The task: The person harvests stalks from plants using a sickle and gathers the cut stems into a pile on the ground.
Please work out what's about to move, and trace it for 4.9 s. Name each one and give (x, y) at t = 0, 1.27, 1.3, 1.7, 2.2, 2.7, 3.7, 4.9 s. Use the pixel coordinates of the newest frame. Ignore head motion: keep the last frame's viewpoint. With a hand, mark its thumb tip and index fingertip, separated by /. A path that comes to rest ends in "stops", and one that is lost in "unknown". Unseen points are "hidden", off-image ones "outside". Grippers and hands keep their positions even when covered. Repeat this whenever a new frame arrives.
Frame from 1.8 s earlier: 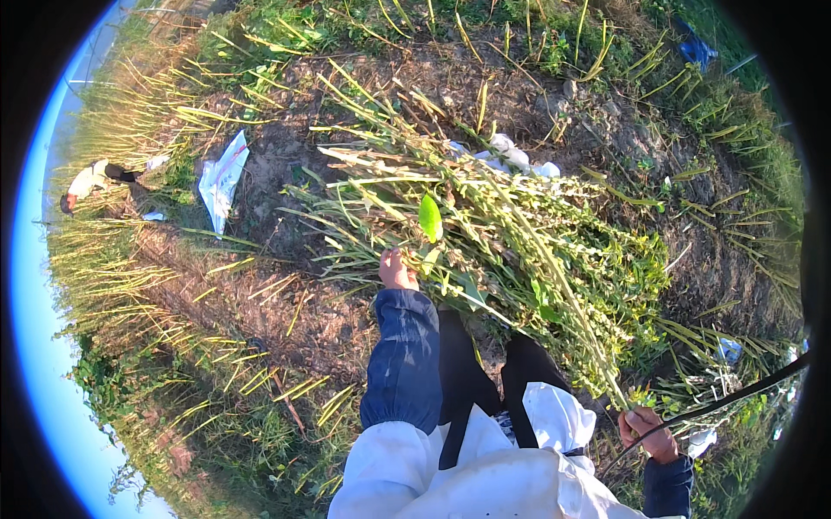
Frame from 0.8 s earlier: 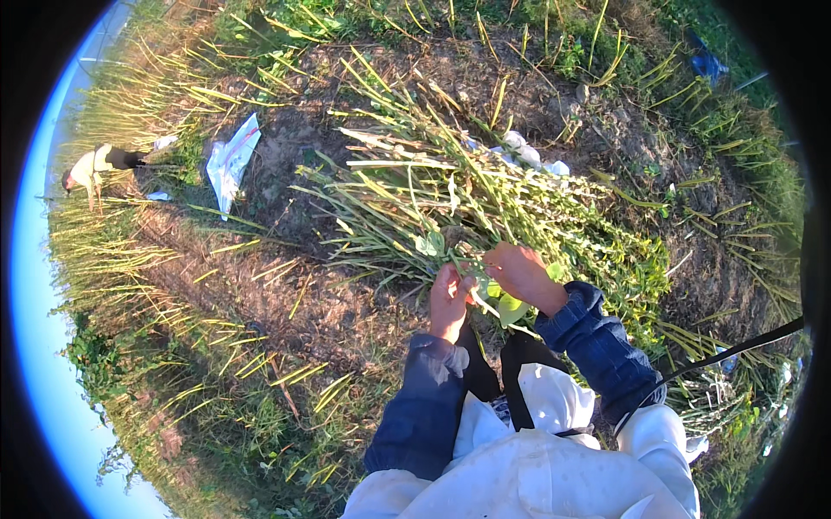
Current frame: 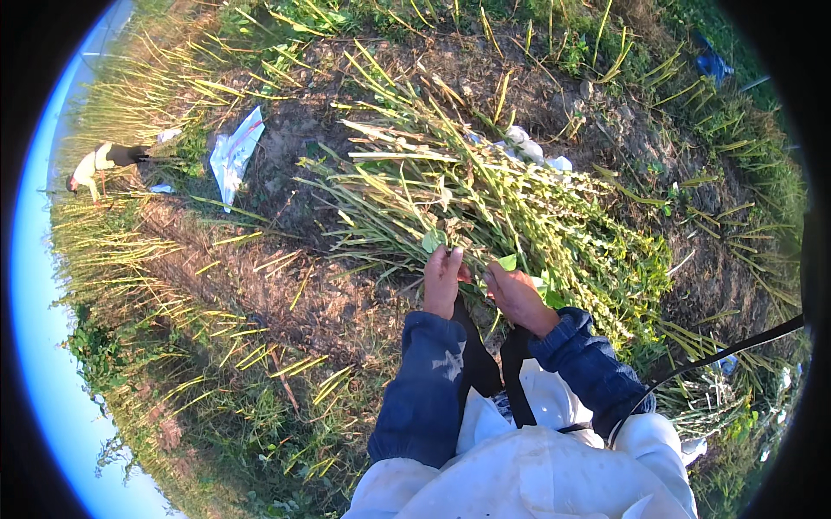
broad-leaved vine: (478, 263) (394, 280) (394, 280) (383, 271) (391, 166) (507, 248) (396, 269) (445, 143)
short dried pale stalk: (457, 244) (410, 246) (410, 246) (422, 232) (424, 238) (446, 206) (483, 179) (434, 258)
left hand: (461, 249)/(464, 253) (372, 272)/(375, 273) (370, 273)/(372, 274) (324, 271)/(330, 270) (396, 128)/(401, 138) (493, 266)/(498, 252) (332, 291)/(337, 294) (460, 129)/(458, 135)
right hand: (489, 285)/(490, 276) (421, 246)/(420, 227) (419, 248)/(418, 230) (450, 251)/(443, 242) (441, 262)/(449, 241) (446, 232)/(452, 216) (486, 203)/(478, 196) (458, 278)/(450, 257)

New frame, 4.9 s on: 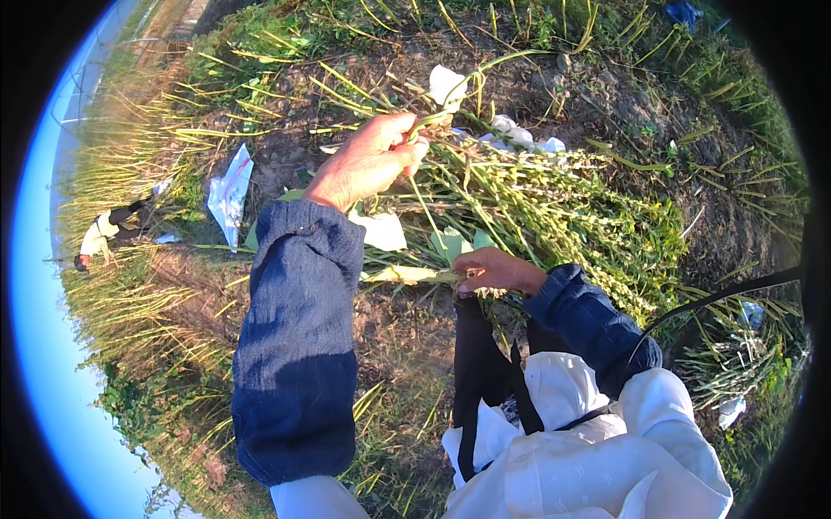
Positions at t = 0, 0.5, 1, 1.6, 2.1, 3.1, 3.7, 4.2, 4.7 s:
broad-leaved vine: (415, 162) (449, 272) (430, 306) (505, 336) (453, 323) (345, 143) (362, 257) (429, 403) (384, 444)
short dried pale stalk: (435, 275) (461, 181) (484, 176) (478, 145) (475, 157) (410, 268) (486, 203) (519, 175) (479, 168)
left hand: (427, 145)/(426, 152) (440, 289)/(442, 287) (382, 313)/(388, 310) (473, 382)/(478, 383) (362, 364)/(366, 362) (297, 104)/(308, 98) (312, 251)/(322, 248) (362, 423)/(374, 430) (273, 470)/(279, 474)
right hand: (462, 290)/(452, 269) (467, 226)/(460, 191) (478, 194)/(480, 194) (476, 165)/(485, 162) (478, 168)/(488, 190) (478, 302)/(462, 280) (509, 210)/(492, 222) (520, 184)/(521, 186) (487, 182)/(495, 172)

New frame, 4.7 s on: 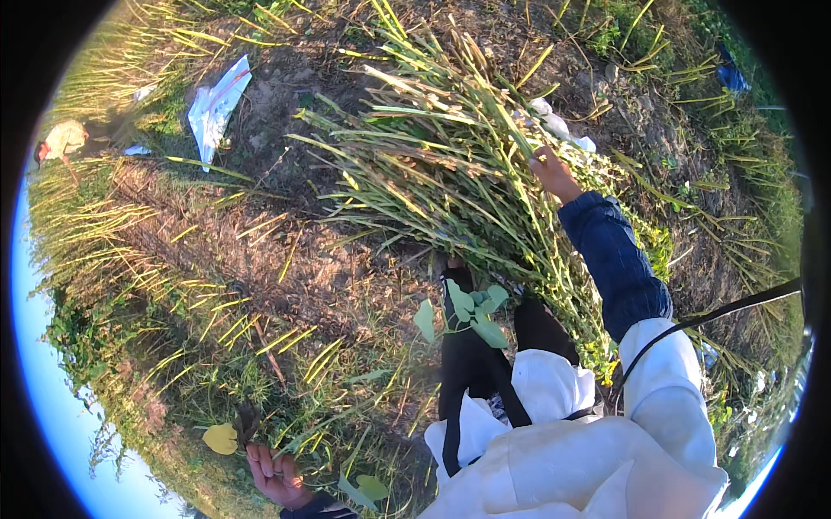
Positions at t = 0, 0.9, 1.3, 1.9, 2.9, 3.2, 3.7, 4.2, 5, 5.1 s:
broad-leaved vine: (357, 415) (337, 491) (357, 518) (291, 455) (215, 488) (189, 469) hidden hidden hidden hidden
wooden-handled sickle: (265, 345) (265, 345) (265, 345) (265, 345) (265, 345) (265, 345) (267, 316) (205, 356) (160, 342) (162, 351)
left hand: (246, 453)/(254, 459) outside outside (291, 480)/(289, 473) outside (246, 410)/(251, 407) (298, 364)/(296, 366) (242, 408)/(244, 406) (155, 413)/(156, 414) (146, 416)/(152, 420)
right hand: (528, 160)/(536, 152) (516, 214)/(516, 198) (384, 456)/(345, 437) (248, 447)/(256, 456) (181, 360)/(186, 361) (236, 349)/(231, 337) (240, 365)/(234, 347) (218, 387)/(216, 373) (161, 360)/(162, 357) (161, 365)/(163, 363)

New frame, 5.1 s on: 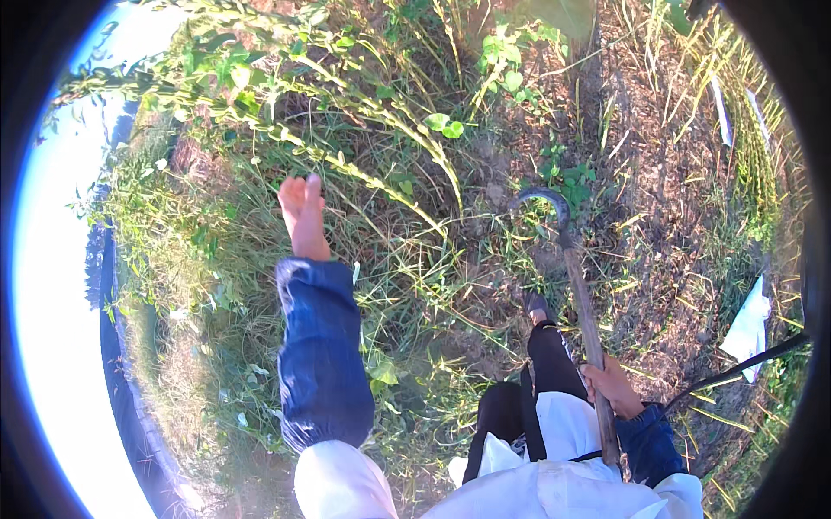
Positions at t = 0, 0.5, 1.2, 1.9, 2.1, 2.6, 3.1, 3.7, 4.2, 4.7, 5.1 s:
wooden-handled sickle: (584, 311) (481, 268) (513, 305) (424, 249) (410, 259) (404, 259) (396, 275) (422, 291) (522, 289) (493, 294) (456, 271)
sesame stalk with green pods: (279, 134) (270, 141) (230, 254) (243, 200) (286, 189) (298, 193) (303, 196) (274, 231) (250, 247) (227, 259) (236, 300)
stalk wrapped in leafy vine: hidden hidden (328, 185) (328, 185) (328, 185) (328, 185) (307, 214) (292, 231) (259, 233) (249, 235) (261, 268)
left hand: (313, 175)/(294, 177) (298, 132)/(297, 130) (254, 230)/(263, 231) (280, 201)/(289, 207) (311, 211)/(318, 216) (327, 212)/(330, 215) (332, 218)/(325, 226) (318, 241)/(325, 251) (282, 254)/(284, 256) (264, 265)/(266, 261) (288, 327)/(294, 325)
right hand: (585, 368)/(587, 368) (479, 291)/(481, 298) (521, 339)/(527, 345) (427, 266)/(436, 270) (431, 300)/(440, 300) (414, 290)/(426, 290) (421, 345)/(440, 339) (432, 317)/(436, 319) (540, 351)/(549, 348) (538, 363)/(542, 358) (527, 346)/(532, 334)

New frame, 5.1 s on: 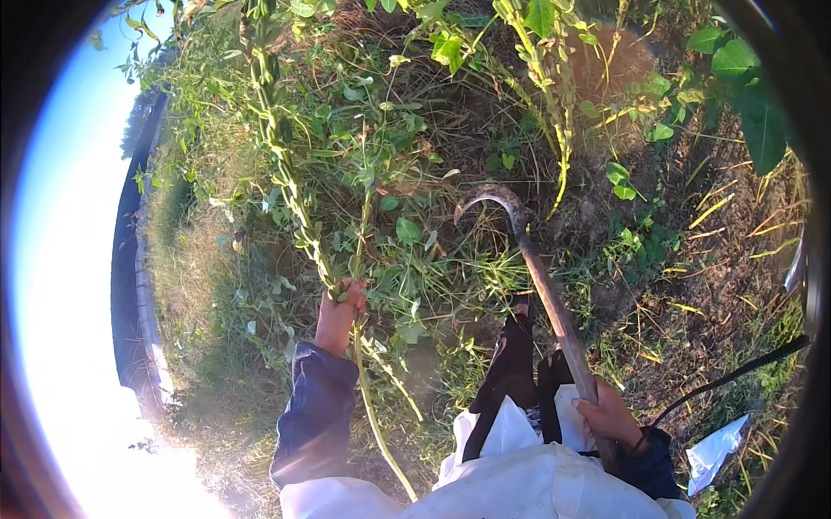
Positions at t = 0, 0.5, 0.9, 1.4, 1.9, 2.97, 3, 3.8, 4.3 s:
wooden-handled sickle: (552, 305) (609, 279) (635, 321) (511, 263) (540, 199) (658, 408) (674, 419) (652, 434) hidden
sesame stalk with green pods: (309, 240) (276, 294) (262, 274) (252, 220) (274, 215) (313, 390) (321, 378) outside outside
stalk wrapped in leafy vine: (364, 227) (372, 282) (357, 252) (322, 182) (372, 187) (440, 353) (460, 346) (439, 453) (439, 461)
left hand: (358, 285)/(365, 285) (366, 328)/(375, 328) (346, 295)/(355, 299) (322, 242)/(331, 249) (361, 260)/(370, 266) (437, 416)/(443, 420) (439, 416)/(445, 421) outside outside
right hand: (577, 403)/(584, 392) (622, 401)/(634, 382) (647, 371)/(661, 355) (588, 328)/(597, 311) (601, 255)/(612, 237) (668, 504)/(684, 491) (672, 505)/(687, 492) (598, 334)/(595, 327) (389, 327)/(352, 333)

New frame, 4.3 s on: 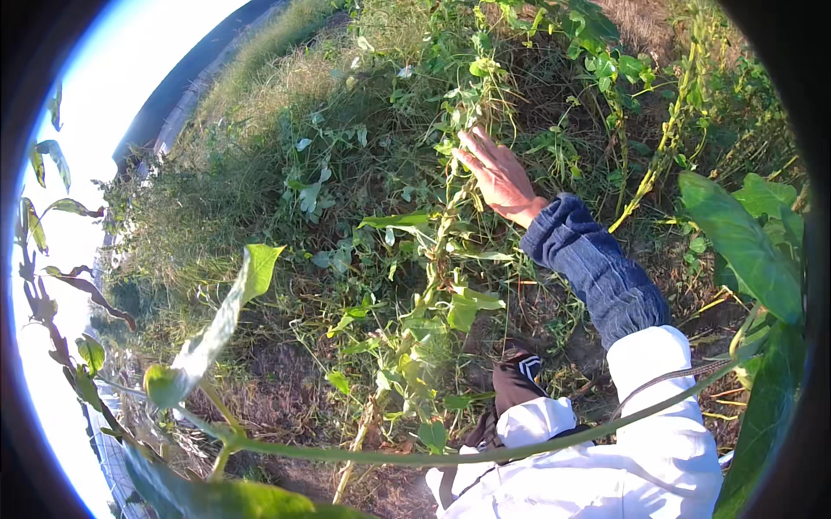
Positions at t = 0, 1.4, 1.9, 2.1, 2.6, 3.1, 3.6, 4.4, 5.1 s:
sesame stalk with green pods: (78, 376) (388, 391) (408, 358) (417, 366) (321, 406) outside outside outside outside
stalk wrapped in leafy vine: (409, 331) (374, 471) (368, 450) (379, 438) (370, 465) outside outside (260, 515) (242, 517)
left hand: (312, 504)/(321, 507) outside (376, 517)/(371, 516) (376, 512)/(376, 516) outside outside outside outside outside
right hand: (483, 172)/(458, 150) (320, 438)/(292, 423) (406, 397)/(388, 392) (412, 356)/(404, 353) (496, 138)/(492, 131) (414, 409)/(417, 406) outside (264, 518)/outside outside

